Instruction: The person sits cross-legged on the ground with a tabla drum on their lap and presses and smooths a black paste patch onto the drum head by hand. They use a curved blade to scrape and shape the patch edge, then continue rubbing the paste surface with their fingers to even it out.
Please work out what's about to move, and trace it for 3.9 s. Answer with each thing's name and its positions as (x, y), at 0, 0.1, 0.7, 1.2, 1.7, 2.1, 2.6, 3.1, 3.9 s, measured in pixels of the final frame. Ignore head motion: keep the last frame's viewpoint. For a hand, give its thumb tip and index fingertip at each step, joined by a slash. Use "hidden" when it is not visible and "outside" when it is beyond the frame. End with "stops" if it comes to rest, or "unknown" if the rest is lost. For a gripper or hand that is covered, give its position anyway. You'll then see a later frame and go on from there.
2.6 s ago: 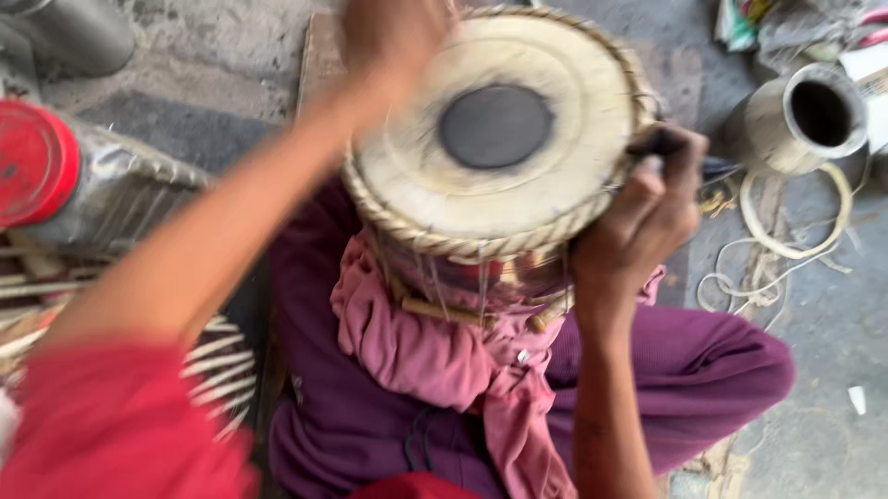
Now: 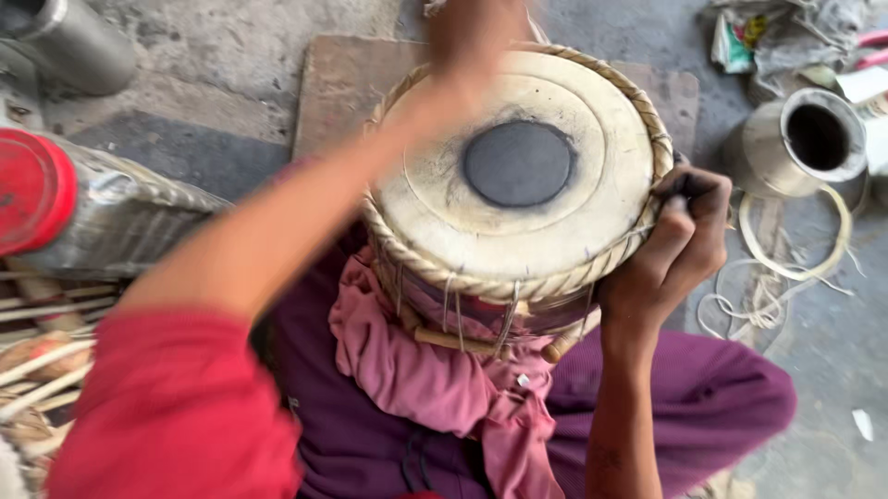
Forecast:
tabla drum with cream head and black patch: (516, 180) (504, 170) (529, 185) (556, 224) (591, 243) (583, 249) (586, 242) (599, 245) (626, 235)
black polishing stone: hidden hidden hidden hidden (633, 355) (670, 353) (590, 297) (613, 301) (648, 307)
left hand: (565, 70)/(569, 43) (634, 137)/(645, 114) (666, 151)/(670, 126) (594, 153)/(561, 152) (569, 349)/(538, 281) (492, 308)/(478, 246) (501, 326)/(514, 270) (541, 322)/(549, 265) (586, 305)/(592, 254)
right hand: (682, 196)/(667, 184) (673, 200)/(658, 190) (706, 229)/(685, 216) (731, 289)/(716, 273) (748, 318)/(760, 304) (838, 324)/(739, 278) (678, 242)/(667, 217) (725, 225)/(716, 202) (732, 216)/(738, 204)

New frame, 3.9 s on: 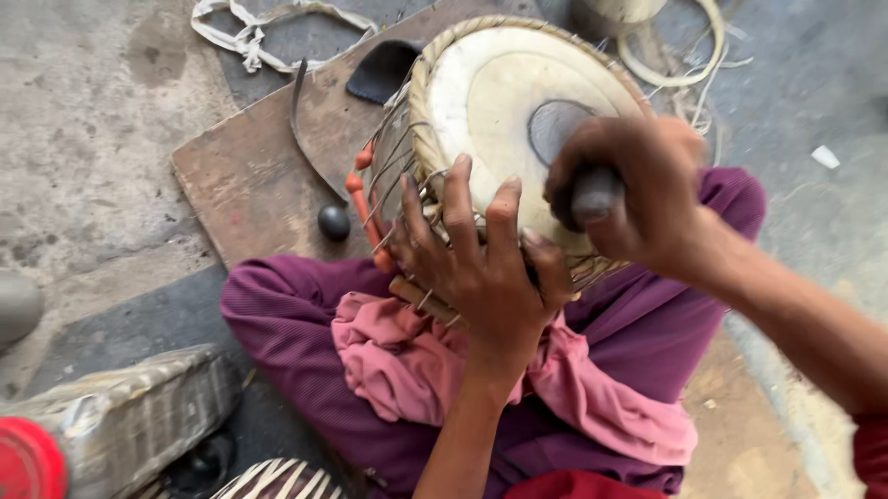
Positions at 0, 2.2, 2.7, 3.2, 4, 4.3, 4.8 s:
tabla drum with cream head and black patch: (520, 159) (516, 140) (534, 137) (528, 139) (487, 162) (451, 188) (458, 202)
black polishing stone: (586, 197) (583, 183) (602, 135) (637, 98) (696, 163) (713, 182) (598, 228)
left hand: (526, 237)/(507, 191) (517, 197)/(499, 147) (501, 184)/(497, 140) (482, 162)/(466, 109) (434, 198)/(405, 210) (333, 240)/(318, 193) (359, 310)/(337, 274)
right hand: (598, 81)/(597, 68) (587, 65)/(590, 79) outside/(624, 11) (632, 50)/(639, 23) (634, 65)/(645, 69) (726, 133)/(723, 136) (658, 148)/(627, 207)

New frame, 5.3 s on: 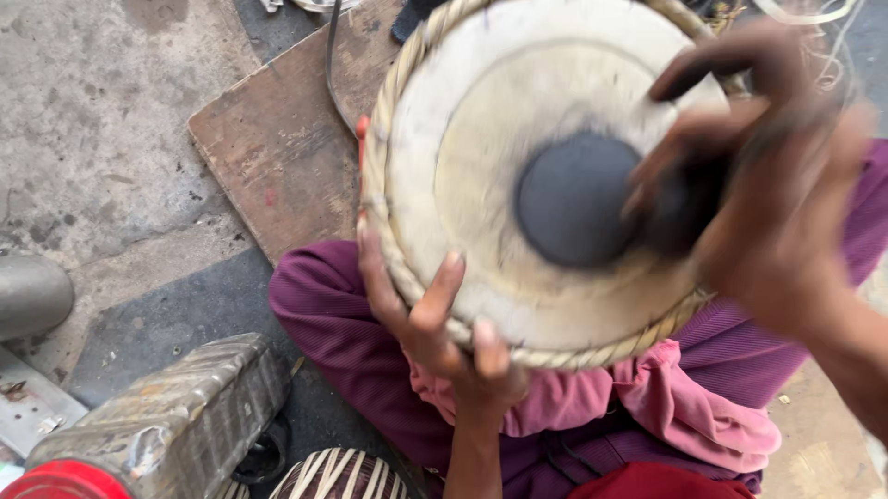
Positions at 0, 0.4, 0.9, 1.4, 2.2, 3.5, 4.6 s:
tabla drum with cream head and black patch: (555, 180) (637, 128) (634, 118) (616, 110) (612, 96) (604, 61) (580, 185)
black polishing stone: (683, 208) (782, 30) (785, 8) outside outside (635, 34) (603, 20)
left hand: (484, 324)/(464, 263) (605, 215)/(591, 136) (615, 189)/(593, 112) (577, 175)/(571, 97) (556, 131)/(543, 81) (535, 123)/(452, 75) (522, 335)/(463, 338)
right hand: (762, 165)/(669, 141) (730, 38)/outside (757, 1)/outside unknown

